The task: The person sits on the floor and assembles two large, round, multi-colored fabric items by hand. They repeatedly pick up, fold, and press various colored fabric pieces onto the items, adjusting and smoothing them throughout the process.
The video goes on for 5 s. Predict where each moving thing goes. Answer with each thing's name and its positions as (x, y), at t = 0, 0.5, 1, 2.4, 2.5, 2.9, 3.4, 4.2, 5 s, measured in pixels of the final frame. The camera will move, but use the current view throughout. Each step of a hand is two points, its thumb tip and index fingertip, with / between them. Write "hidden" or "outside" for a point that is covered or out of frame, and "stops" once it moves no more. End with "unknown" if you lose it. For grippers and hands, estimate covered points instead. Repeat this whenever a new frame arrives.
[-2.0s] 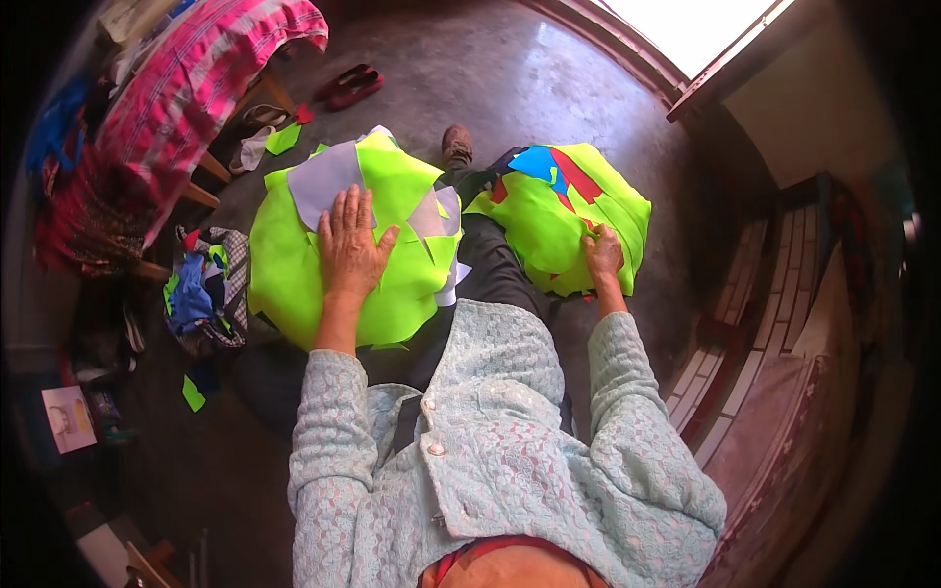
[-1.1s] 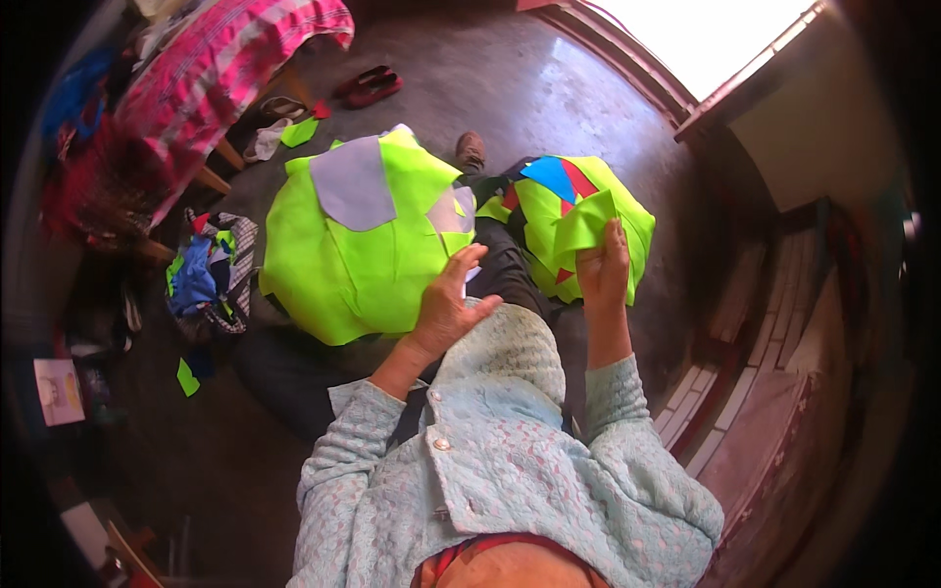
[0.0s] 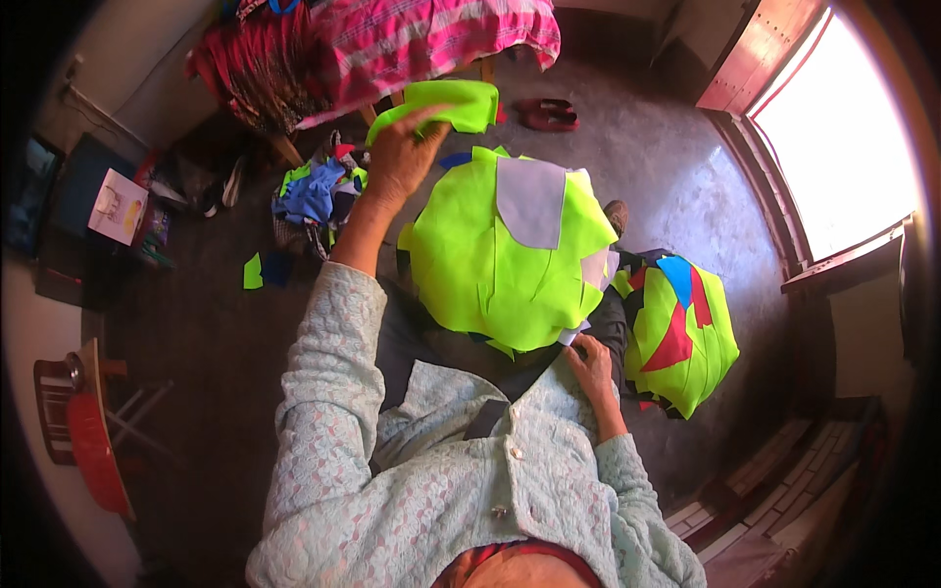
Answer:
neon green fabric piece: (444, 106) (468, 204) (465, 208) (460, 180) stops
neon green triangular fabric piece: hidden hidden hidden (705, 371) (705, 371) (705, 371) (705, 371) (707, 369) (738, 367)
left hand: (450, 122)/(446, 108) (442, 237)/(463, 220) (427, 242)/(448, 239) unknown
right hand: (566, 352)/(573, 346) (567, 353)/(573, 347) (567, 352)/(571, 345) (608, 337)/(612, 335) (625, 341)/(630, 339) (660, 360)/(677, 363) (660, 358)/(674, 356) (698, 385)/(707, 384) (758, 368)/(757, 367)

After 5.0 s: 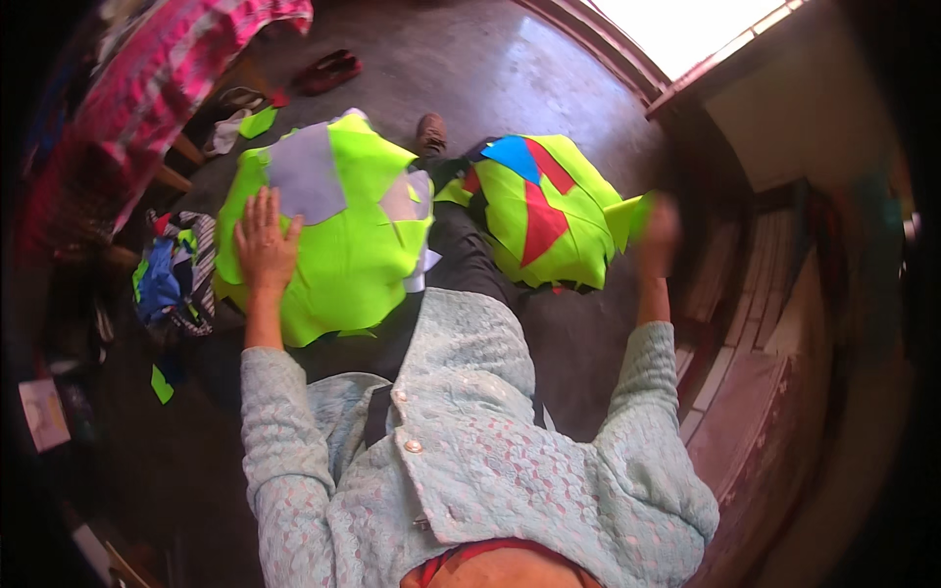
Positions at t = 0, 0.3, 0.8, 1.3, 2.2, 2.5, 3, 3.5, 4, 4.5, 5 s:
neon green triangular fabric piece: (628, 218) (560, 190) (364, 209) (371, 215) (359, 214) (361, 215) (360, 215) (367, 218) stops
long neon green fabric strip: (593, 172) (593, 172) (593, 172) (593, 172) (593, 172) (593, 172) (593, 172) (593, 172) (587, 173) (589, 179) (604, 146)
right hand: (653, 208)/(652, 207) (574, 157)/(574, 168) (399, 246)/(384, 239) (401, 236)/(422, 228) (346, 239)/(353, 187) (356, 232)/(359, 191) (364, 231)/(363, 195) (398, 230)/(394, 205) (576, 204)/(596, 186) (603, 209)/(606, 209) (640, 154)/(643, 155)

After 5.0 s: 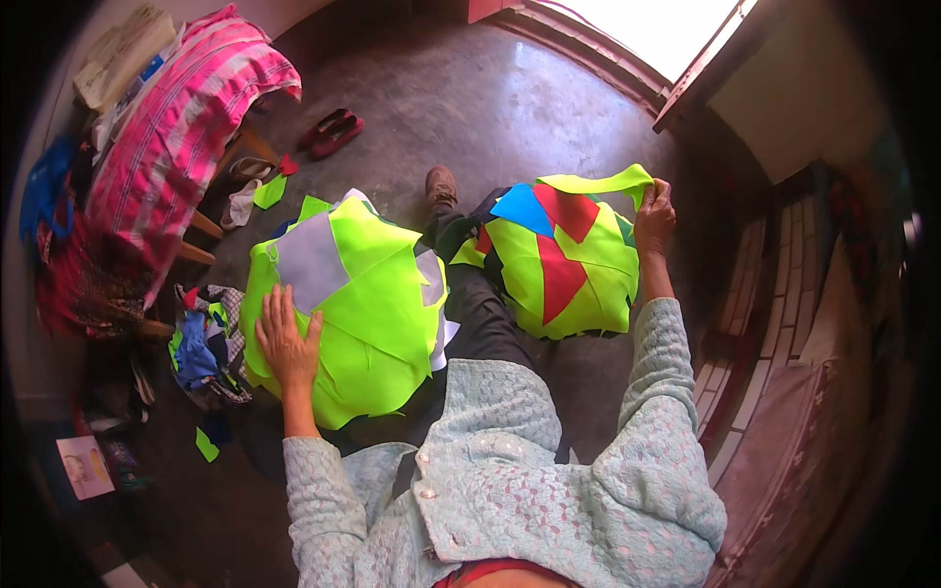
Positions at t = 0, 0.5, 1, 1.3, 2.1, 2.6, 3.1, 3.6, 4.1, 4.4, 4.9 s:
long neon green fabric strip: (610, 182) (549, 228) (414, 340) (414, 302) (335, 328) (303, 249) (291, 259) (284, 270) stops
left hand: (317, 315)/(286, 288) (316, 308)/(284, 285) (466, 351)/(424, 302) (413, 338)/(410, 324) (268, 364)/(273, 354) (233, 301)/(237, 291) (275, 273)/(257, 254) (303, 278)/(278, 254) (304, 278)/(278, 252) (304, 274)/(278, 253) (305, 266)/(280, 250)
right hand: (649, 183)/(652, 183) (578, 184)/(565, 188) (428, 286)/(413, 289) (442, 281)/(430, 276) (446, 271)/(440, 266) (396, 176)/(395, 172) (303, 201)/(294, 181) (278, 239)/(285, 228) (283, 239)/(291, 230) (285, 236)/(291, 229) (290, 232)/(294, 226)

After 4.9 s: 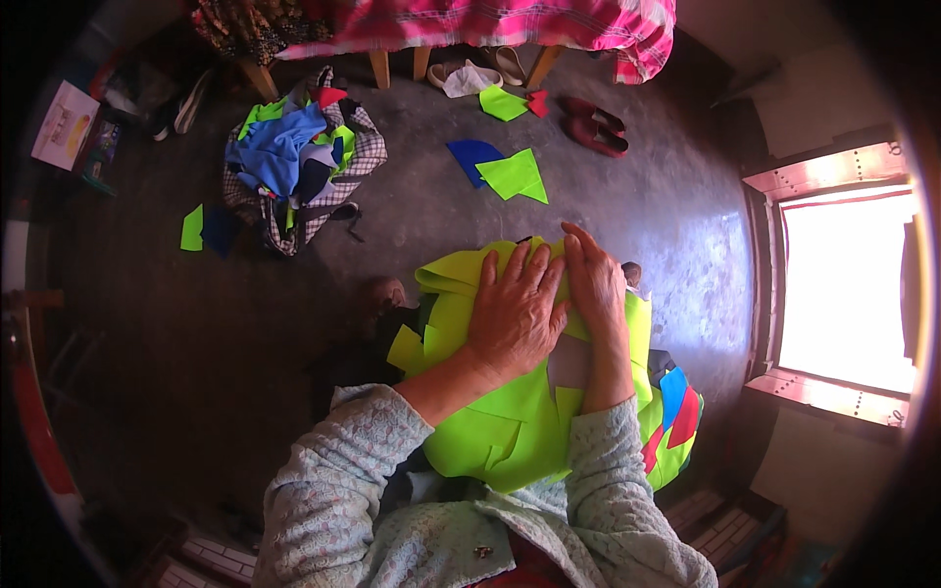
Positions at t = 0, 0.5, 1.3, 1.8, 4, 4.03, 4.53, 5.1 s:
left hand: (565, 304)/(559, 256) (565, 305)/(563, 253) (567, 306)/(576, 265) (567, 307)/(574, 266) unknown
right hand: (571, 238)/(567, 226) (574, 238)/(570, 223) (594, 232)/(609, 204) (592, 230)/(604, 205) (584, 233)/(589, 212) stops

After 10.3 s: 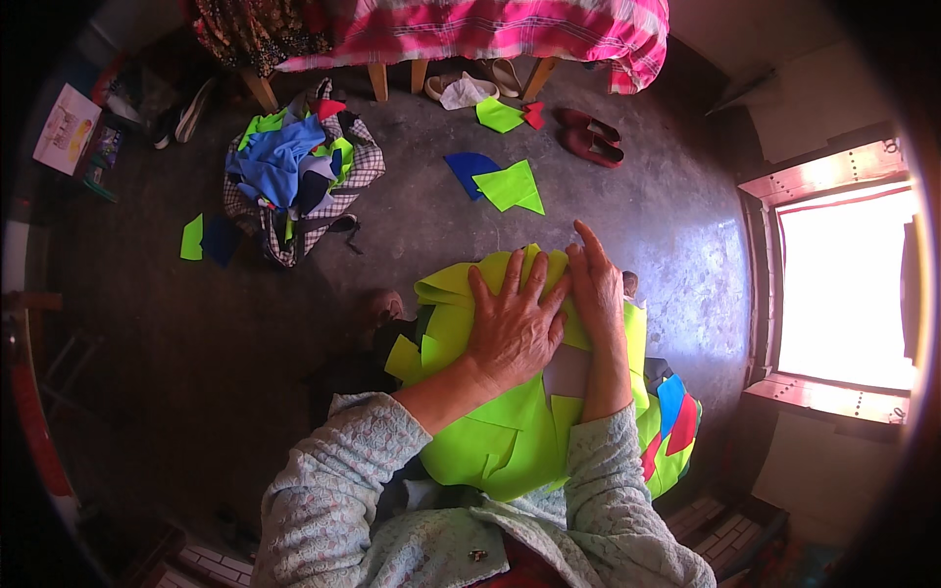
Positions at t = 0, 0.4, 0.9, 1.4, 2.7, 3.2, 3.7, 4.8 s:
long neon green fabric strip: (544, 282) (544, 283) (544, 283) (549, 291) (565, 275) stops
right hand: (576, 247)/(579, 225) (576, 248)/(578, 226) (573, 249)/(580, 225) (557, 239)/(571, 212) (559, 355)/(592, 323) (562, 360)/(592, 332) (652, 430)/(675, 425) (680, 439)/(678, 437)

